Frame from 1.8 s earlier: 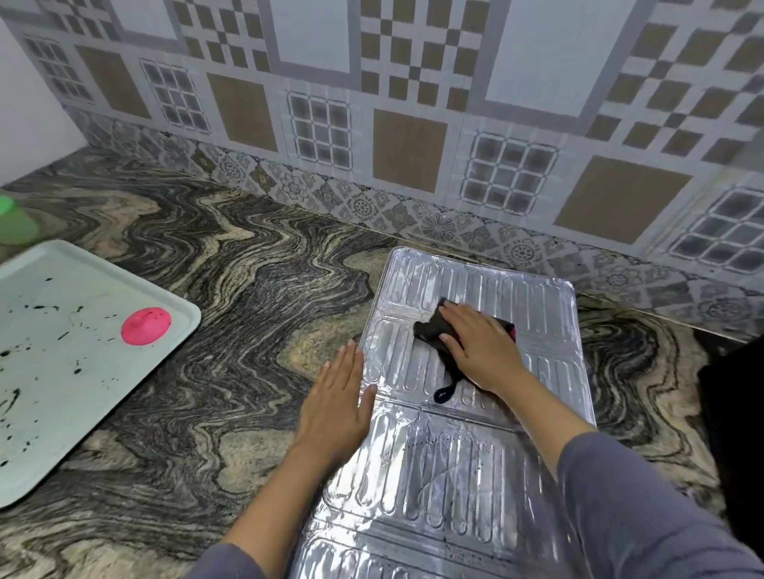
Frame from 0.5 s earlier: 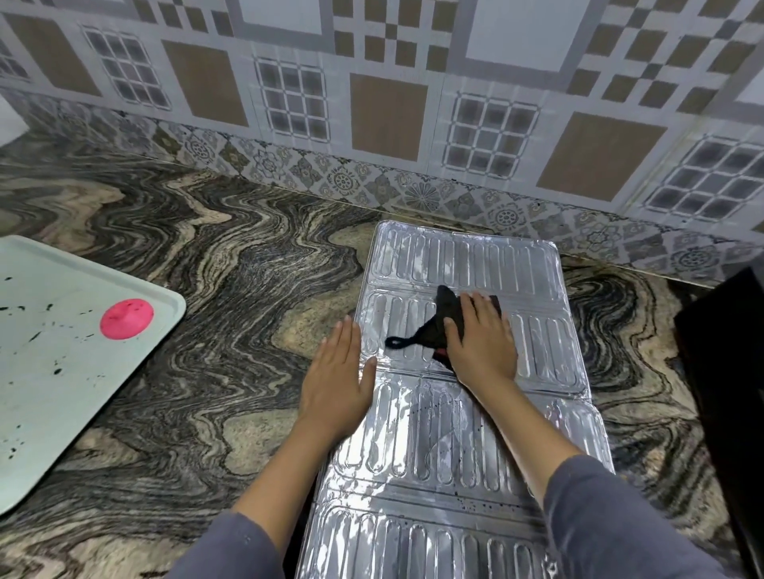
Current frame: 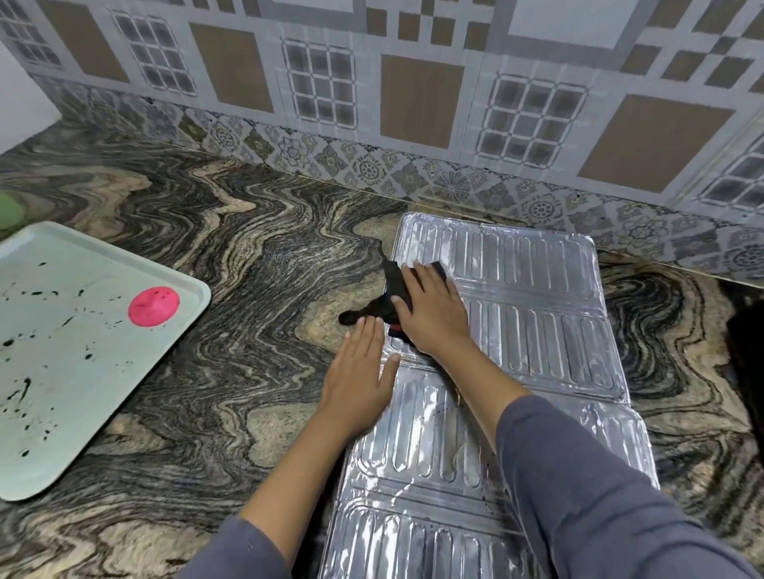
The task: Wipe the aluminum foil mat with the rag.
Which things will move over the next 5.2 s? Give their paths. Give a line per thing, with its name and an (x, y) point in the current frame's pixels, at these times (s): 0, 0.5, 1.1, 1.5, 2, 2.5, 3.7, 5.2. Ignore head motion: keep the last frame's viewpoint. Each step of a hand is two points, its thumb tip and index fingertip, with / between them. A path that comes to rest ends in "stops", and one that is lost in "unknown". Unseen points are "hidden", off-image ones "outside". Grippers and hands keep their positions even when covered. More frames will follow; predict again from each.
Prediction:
black rag with red patch: (403, 301) (396, 319) (534, 377) (505, 384) (416, 393) (561, 457) (451, 460) outside
left hand: (398, 350)/(380, 312) (381, 382)/(370, 338) (379, 382)/(373, 339) (377, 381)/(373, 338) (372, 383)/(372, 339) (375, 381)/(372, 341) (367, 536)/(350, 470) outside/(329, 558)
right hand: (396, 292)/(407, 262) (393, 314)/(379, 290) (535, 374)/(545, 346) (494, 384)/(527, 355) (414, 400)/(412, 355) (559, 459)/(576, 415) (437, 470)/(454, 417) outside/(523, 552)

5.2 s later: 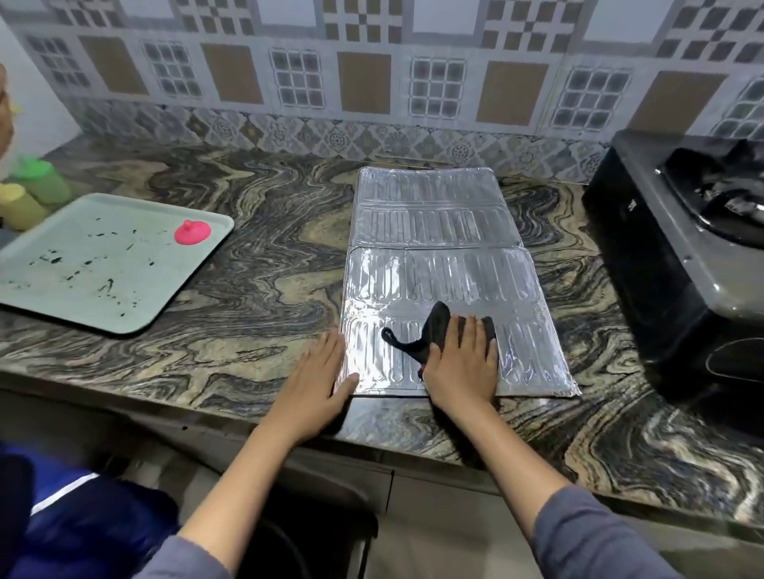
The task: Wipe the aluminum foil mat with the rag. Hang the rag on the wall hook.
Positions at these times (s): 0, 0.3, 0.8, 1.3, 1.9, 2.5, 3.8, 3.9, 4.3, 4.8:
black rag with red patch: (446, 333) (437, 338) (386, 375) (499, 397) (542, 408) (543, 396) outside outside outside outside
left hand: (361, 376)/(342, 330) (358, 387)/(341, 340) (355, 383)/(339, 340) (355, 384)/(340, 341) (514, 366)/(529, 329) (507, 335)/(502, 332) outside outside outside outside
right hand: (436, 342)/(459, 311) (430, 341)/(453, 312) (389, 381)/(379, 339) (485, 395)/(492, 345) (535, 386)/(543, 359) (542, 346)/(537, 336) outside outside outside outside

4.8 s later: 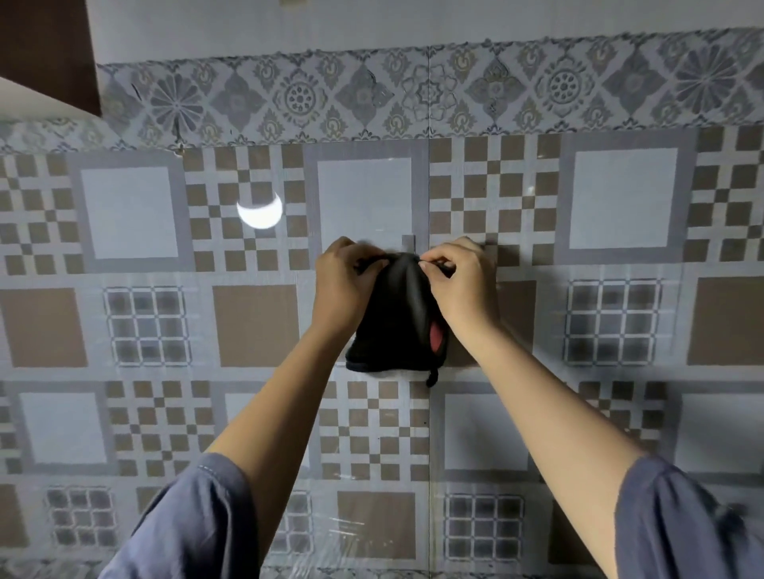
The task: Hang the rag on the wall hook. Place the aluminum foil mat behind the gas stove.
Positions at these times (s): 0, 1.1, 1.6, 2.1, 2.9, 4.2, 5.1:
folding aluminum foil mat: outside outside outside outside outside outside (328, 558)
left hand: (380, 255)/(384, 250) (354, 294)/(353, 276) outside outside outside outside outside
right hand: (424, 259)/(421, 260) (405, 283)/(407, 252) outside outside outside outside (438, 499)/(415, 490)

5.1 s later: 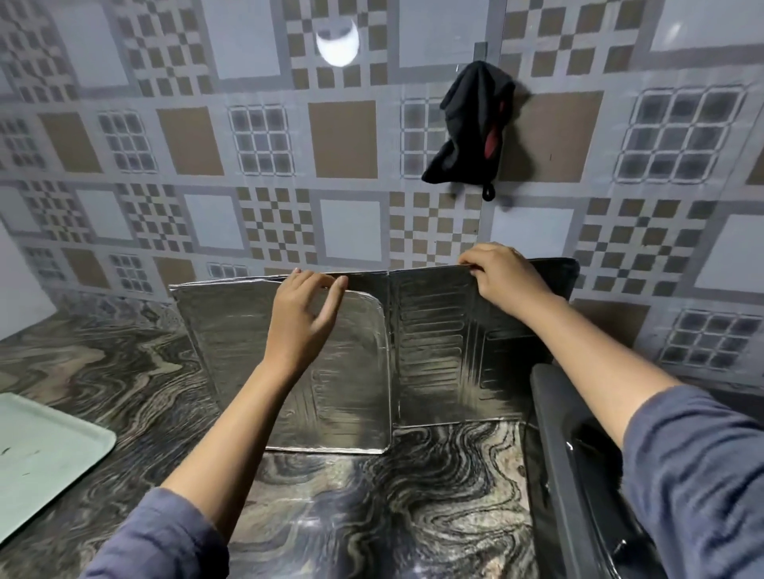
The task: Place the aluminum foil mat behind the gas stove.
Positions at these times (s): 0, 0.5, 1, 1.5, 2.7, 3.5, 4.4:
folding aluminum foil mat: (389, 356) (405, 351) (428, 341) (421, 337) (586, 324) (649, 319) (663, 316)
left hand: (341, 279)/(340, 288) (288, 295)/(280, 275) (296, 300)/(276, 282) (260, 307)/(270, 292) (486, 297)/(475, 270) (525, 276)/(530, 262) (541, 267)/(542, 253)
right hand: (475, 266)/(459, 262) (488, 269)/(472, 259) (525, 264)/(497, 258) (515, 259)/(486, 251) (630, 270)/(603, 260) (670, 261)/(653, 250) (678, 253)/(670, 248)

